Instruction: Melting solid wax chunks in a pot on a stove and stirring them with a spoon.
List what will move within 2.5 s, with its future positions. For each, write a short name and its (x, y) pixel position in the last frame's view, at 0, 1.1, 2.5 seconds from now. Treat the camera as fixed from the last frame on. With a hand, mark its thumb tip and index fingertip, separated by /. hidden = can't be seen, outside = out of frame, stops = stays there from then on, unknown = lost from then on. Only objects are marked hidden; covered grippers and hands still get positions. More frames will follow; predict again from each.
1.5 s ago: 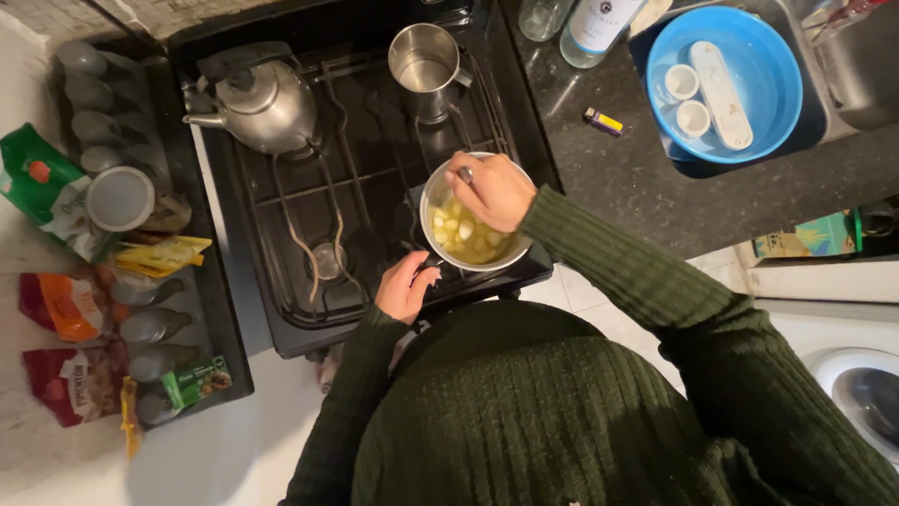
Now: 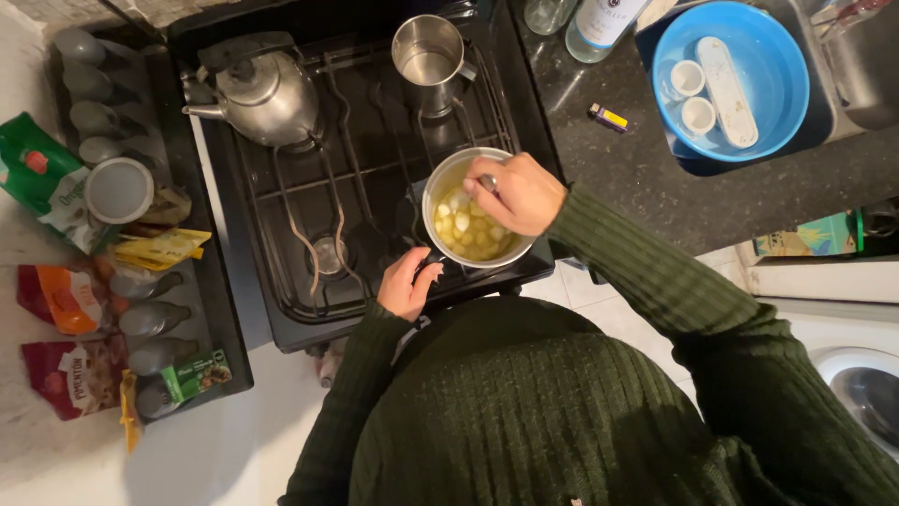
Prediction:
metal spoon: (483, 188) (516, 226) (534, 204)
right hand: (470, 186)/(470, 184) (505, 235)/(511, 229) (527, 206)/(527, 201)

